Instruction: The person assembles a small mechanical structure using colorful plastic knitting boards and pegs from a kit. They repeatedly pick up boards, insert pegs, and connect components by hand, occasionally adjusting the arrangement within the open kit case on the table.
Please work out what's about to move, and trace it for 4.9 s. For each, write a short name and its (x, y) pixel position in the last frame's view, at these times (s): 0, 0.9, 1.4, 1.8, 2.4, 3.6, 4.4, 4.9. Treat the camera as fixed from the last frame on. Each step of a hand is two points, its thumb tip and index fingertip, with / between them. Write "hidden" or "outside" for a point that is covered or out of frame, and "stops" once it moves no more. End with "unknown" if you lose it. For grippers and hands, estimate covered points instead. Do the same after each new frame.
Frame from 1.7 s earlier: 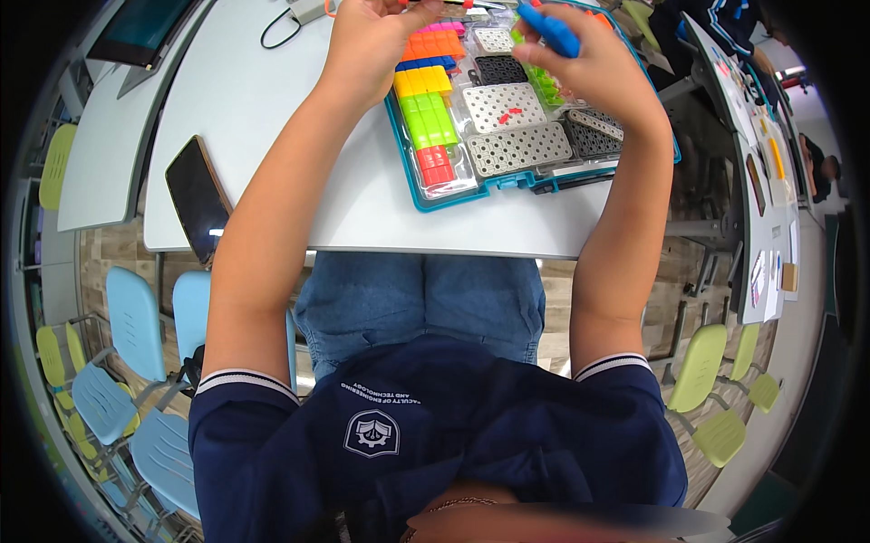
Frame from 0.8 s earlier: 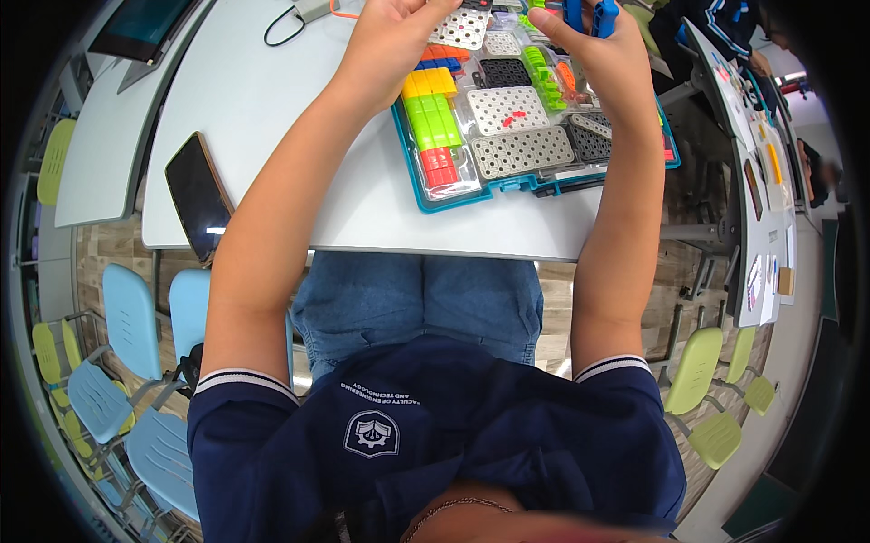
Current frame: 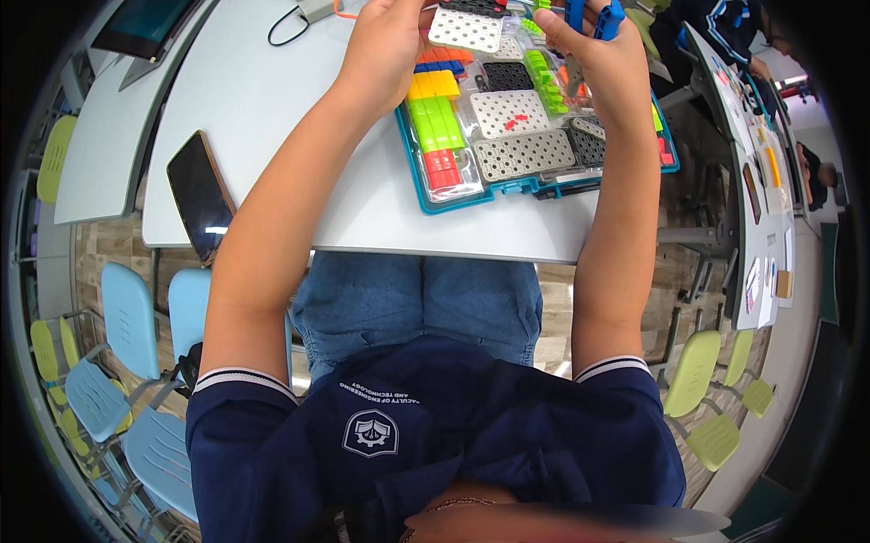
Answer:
blue-handled pliers: (591, 22) (593, 20) (593, 21) (593, 20) (579, 18) (575, 17) (567, 14) (572, 23)
black and white perforated board assembly: (468, 20) (480, 19) (478, 22) (479, 23) (490, 30) (499, 31) (489, 27) (486, 25)
left hand: outside outside outside outside outside/(469, 1) (458, 1)/outside outside/(440, 4) outside
right hand: (533, 18)/(547, 1) (543, 15)/outside (539, 18)/(548, 3) (534, 18)/(547, 3) (517, 21)/(528, 6) (521, 20)/(533, 1) (518, 19)/outside (518, 21)/outside

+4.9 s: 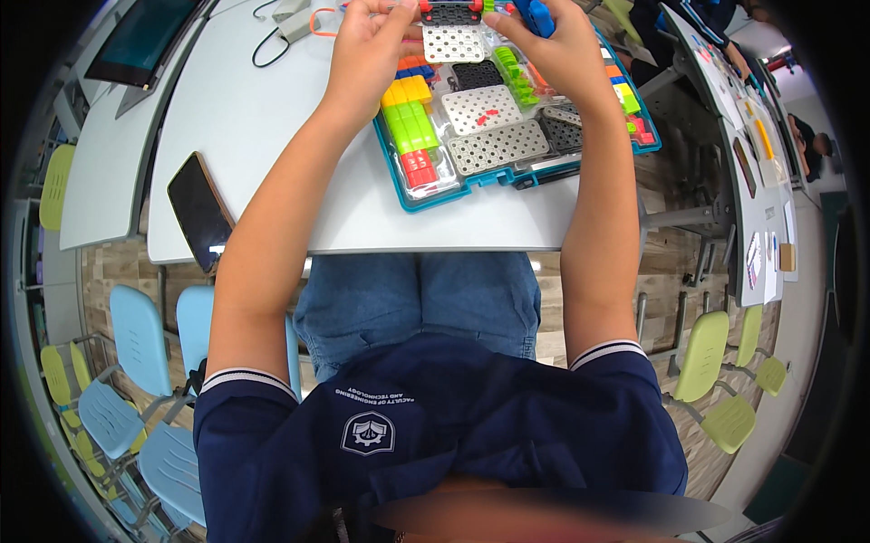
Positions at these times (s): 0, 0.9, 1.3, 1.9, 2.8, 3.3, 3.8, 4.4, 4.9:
blue-handled pliers: (534, 15) (532, 37) (530, 40) (518, 6) hidden hidden (543, 10) (553, 14) (616, 19)
black and white perforated board assembly: (453, 29) (427, 33) (429, 35) (429, 24) (432, 26) (435, 28) (446, 33) (454, 45) (441, 37)
left hand: (402, 3)/(394, 10) outside outside outside/(379, 1) outside/(385, 3) (389, 2)/(389, 6) (399, 7)/(397, 10) (441, 30)/(433, 9) (427, 21)/(416, 1)
right hand: (482, 20)/outside (533, 49)/(516, 21) (524, 43)/(518, 22) (529, 11)/outside (502, 11)/(509, 2) (510, 5)/(531, 1) (495, 7)/(498, 8) (512, 8)/(520, 13) (596, 27)/(602, 23)

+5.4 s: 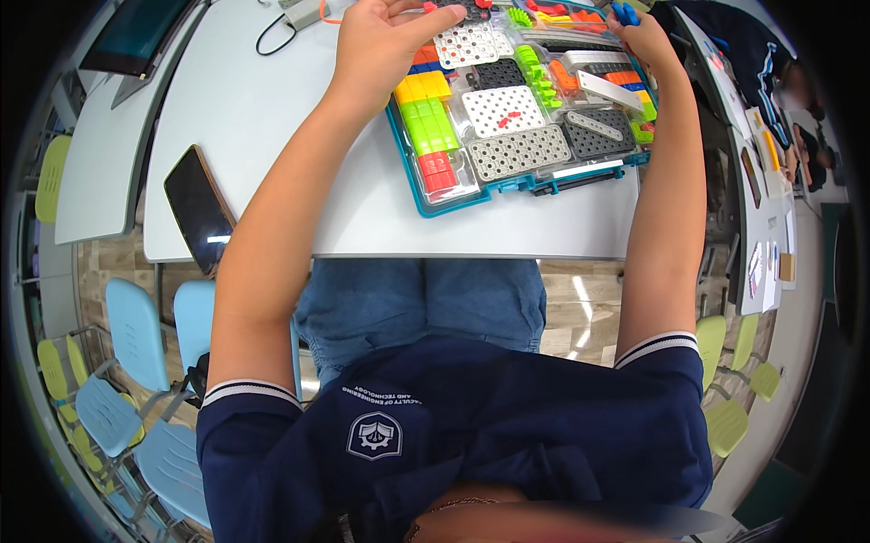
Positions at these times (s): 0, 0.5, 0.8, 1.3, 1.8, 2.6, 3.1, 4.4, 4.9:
blue-handled pliers: (624, 14) (610, 6) (542, 15) (519, 30) (516, 30) (524, 34) (525, 20) (522, 22) (534, 24)
black and white perforated board assembly: (465, 33) (469, 37) (463, 33) (442, 20) (445, 23) (451, 29) (452, 11) (464, 10) (468, 14)
left hand: (454, 15)/outside (460, 23)/outside (457, 22)/outside (463, 9)/outside (467, 18)/outside (465, 21)/outside (465, 14)/outside (460, 28)/outside (448, 34)/outside
right hand: (608, 25)/(611, 20) (575, 9)/(583, 6) (483, 7)/(497, 8) (479, 17)/(505, 25) (477, 21)/(504, 26) (484, 28)/(518, 30) (481, 26)/(526, 26) (458, 41)/(508, 2) (483, 23)/(519, 21)

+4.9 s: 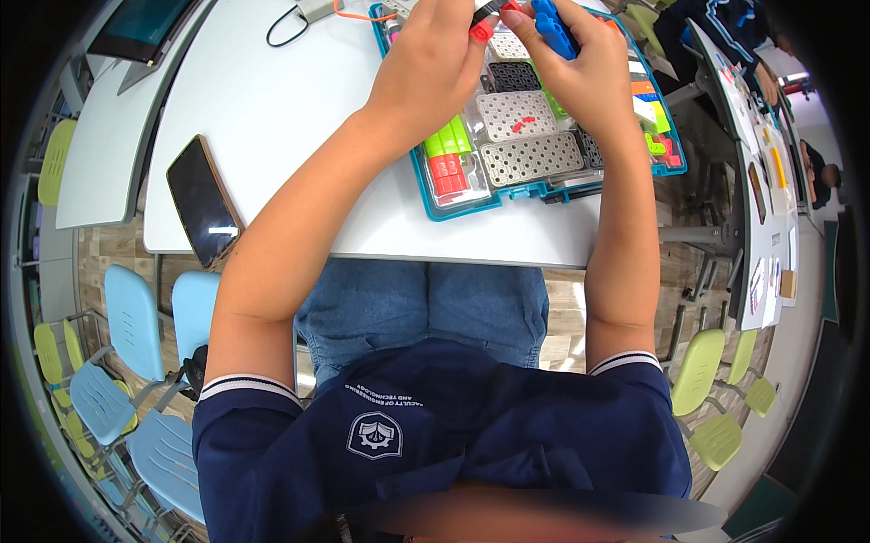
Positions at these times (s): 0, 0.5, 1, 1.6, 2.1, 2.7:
blue-handled pliers: (553, 29) (542, 34) (527, 46) (580, 48) (549, 8) outside
black and white perforated board assembly: (487, 15) (491, 12) (494, 16) (368, 4) outside outside
small red connector: (511, 7) hidden hidden (550, 11) outside hidden
left hand: (465, 33)/outside (472, 35)/outside (469, 39)/outside outside outside outside
right hand: (502, 25)/(538, 24) (524, 41)/(533, 35) (525, 47)/(533, 34) (540, 31)/(551, 17) (538, 12)/outside outside

